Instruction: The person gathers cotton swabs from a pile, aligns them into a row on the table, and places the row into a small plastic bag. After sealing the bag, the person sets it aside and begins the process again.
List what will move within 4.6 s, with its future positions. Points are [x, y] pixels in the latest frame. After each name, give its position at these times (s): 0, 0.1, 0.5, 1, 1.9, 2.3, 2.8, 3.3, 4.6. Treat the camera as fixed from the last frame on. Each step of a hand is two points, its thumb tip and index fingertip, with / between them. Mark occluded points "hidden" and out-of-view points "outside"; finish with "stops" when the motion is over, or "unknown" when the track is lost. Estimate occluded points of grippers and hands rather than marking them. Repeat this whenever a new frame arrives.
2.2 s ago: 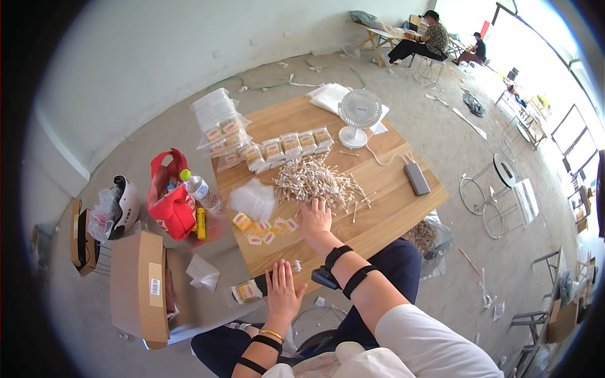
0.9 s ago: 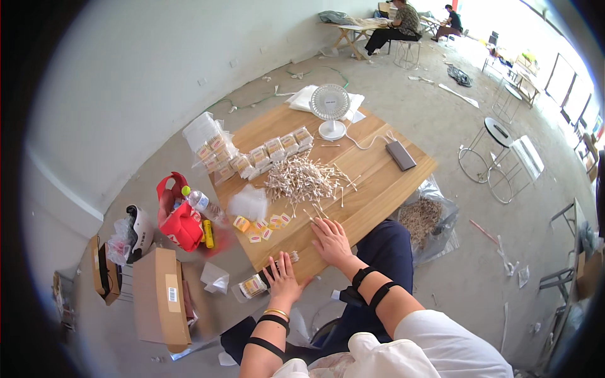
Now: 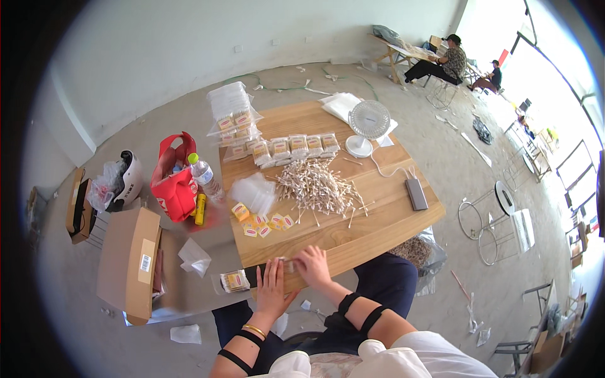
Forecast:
left hand: [299, 292]/[279, 262] [300, 291]/[281, 262] [303, 290]/[284, 262] [311, 278]/[287, 254] [308, 285]/[289, 259] [314, 273]/[296, 248] [301, 272]/[276, 245] [304, 276]/[285, 248] [302, 276]/[283, 250]
right hand: [295, 262]/[295, 258] [289, 264]/[288, 259] [308, 216]/[301, 206] [295, 253]/[296, 251] [298, 254]/[297, 250] [299, 221]/[300, 215] [307, 243]/[301, 237] [311, 241]/[306, 238] [305, 249]/[305, 245]

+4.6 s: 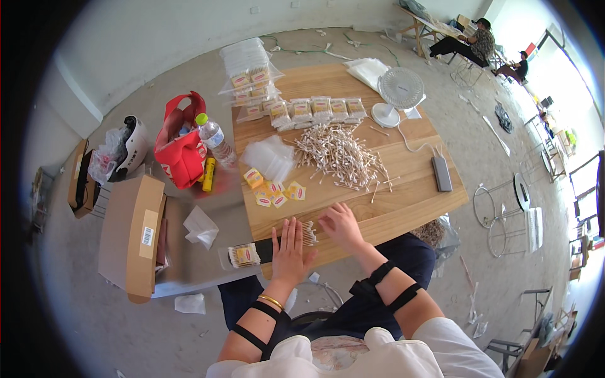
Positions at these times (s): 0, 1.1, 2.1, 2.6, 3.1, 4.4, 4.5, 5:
row of cotton swabs: [306, 233] [297, 237] [305, 236] [305, 236] [298, 238] stops
left hand: [315, 251]/[298, 222] [312, 250]/[280, 225] [313, 253]/[290, 226] [313, 253]/[291, 226] [310, 250]/[282, 226] [309, 263]/[282, 237] [310, 264]/[283, 238] [295, 230]/[286, 209]
right hand: [322, 222]/[322, 218] [298, 253]/[307, 221] [317, 246]/[325, 214] [311, 249]/[316, 216] [303, 251]/[308, 220] stops

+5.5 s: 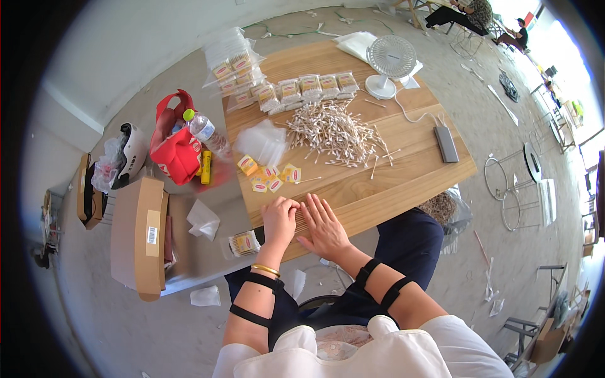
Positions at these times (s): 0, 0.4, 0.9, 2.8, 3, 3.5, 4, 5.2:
row of cotton swabs: [301, 221] [296, 221] [297, 222] [297, 222] [297, 221] [297, 223] [297, 222] [265, 237]
left hand: [292, 209]/[295, 207] [300, 229]/[284, 209] [302, 248]/[282, 226] [304, 249]/[289, 225] [304, 249]/[289, 225] [301, 247]/[286, 221] [289, 234]/[266, 214] [229, 229]/[239, 239]

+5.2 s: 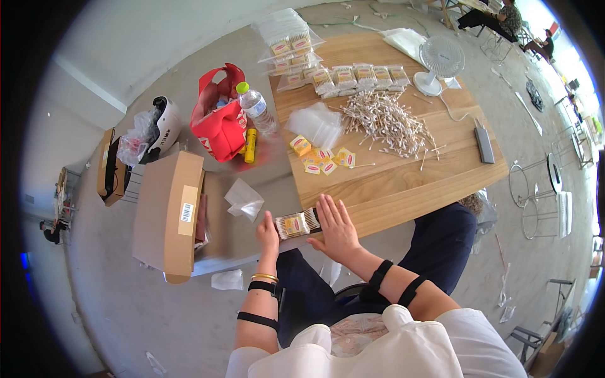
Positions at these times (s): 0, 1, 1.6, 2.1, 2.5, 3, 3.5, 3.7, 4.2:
small labeled plastic bag of cotton swabs: [292, 225] [285, 223] [259, 228] [281, 232] [350, 263] [382, 267] [382, 258] [371, 250] [350, 218]
left hand: [269, 210]/[278, 222] [291, 217]/[296, 213] [261, 224]/[270, 217] [238, 250]/[229, 223] [353, 258]/[352, 236] [387, 264]/[386, 242] [363, 243]/[363, 238] [357, 233]/[356, 229] [338, 207]/[334, 209]
right hand: [305, 241]/[318, 202] [291, 225]/[292, 216] [276, 242]/[268, 233] [301, 231]/[302, 223] [363, 257]/[357, 249] [399, 250]/[395, 241] [394, 239]/[393, 232] [379, 234]/[379, 226] [355, 204]/[360, 200]

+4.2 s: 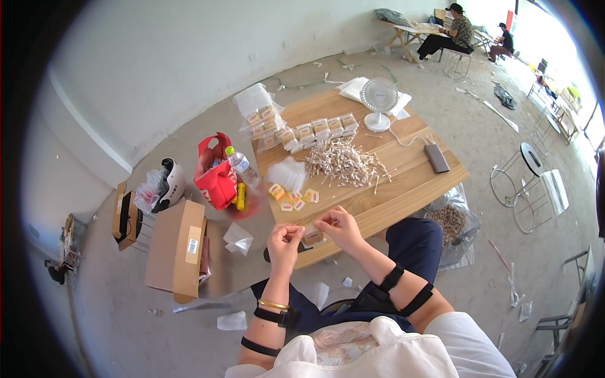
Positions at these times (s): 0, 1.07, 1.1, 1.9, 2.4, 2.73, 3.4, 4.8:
small labeled plastic bag of cotton swabs: [311, 235] [322, 237] [318, 233] [358, 117] [348, 121] stops
empty clear plastic bag: hidden hidden hidden hidden [285, 174] [295, 162] [275, 232] [280, 278]
left hand: [302, 229]/[300, 232] [324, 240]/[322, 242] [322, 237]/[321, 240] [319, 239]/[314, 244] [315, 240]/[310, 245] [316, 237]/[311, 244] [286, 239]/[288, 241] [297, 285]/[275, 266]
right hand: [315, 225]/[320, 222] [324, 230]/[329, 232] [324, 229]/[328, 232] [354, 123]/[358, 124] [288, 182]/[292, 175] [301, 169]/[304, 170] [297, 233]/[297, 234] [289, 282]/[296, 282]

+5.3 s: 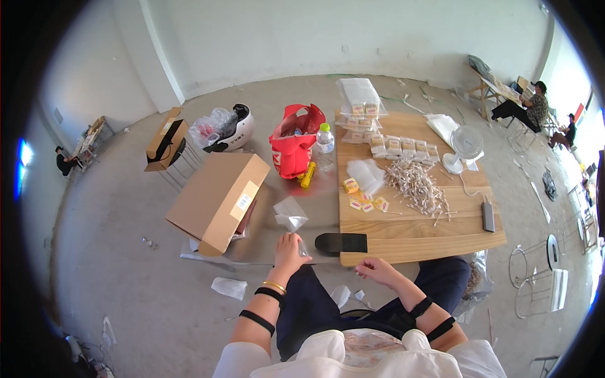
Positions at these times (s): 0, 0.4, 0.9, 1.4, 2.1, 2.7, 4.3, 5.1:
empty clear plastic bag: [302, 248] [314, 246] [333, 245] stops
small bunch of cotton swabs: hidden hidden hidden hidden [385, 239] [378, 230] [400, 224] [402, 222]
left hand: [309, 257]/[300, 240] [316, 257]/[310, 237] [330, 253]/[328, 235] [333, 255]/[337, 232] [384, 258]/[383, 229] [381, 267]/[379, 239] unknown
right hand: [356, 268]/[356, 272] [363, 271]/[364, 275] [363, 272]/[362, 275] [388, 240]/[388, 238] [392, 234]/[395, 229] [386, 235]/[388, 233] [407, 228]/[410, 223] [401, 222]/[405, 218]

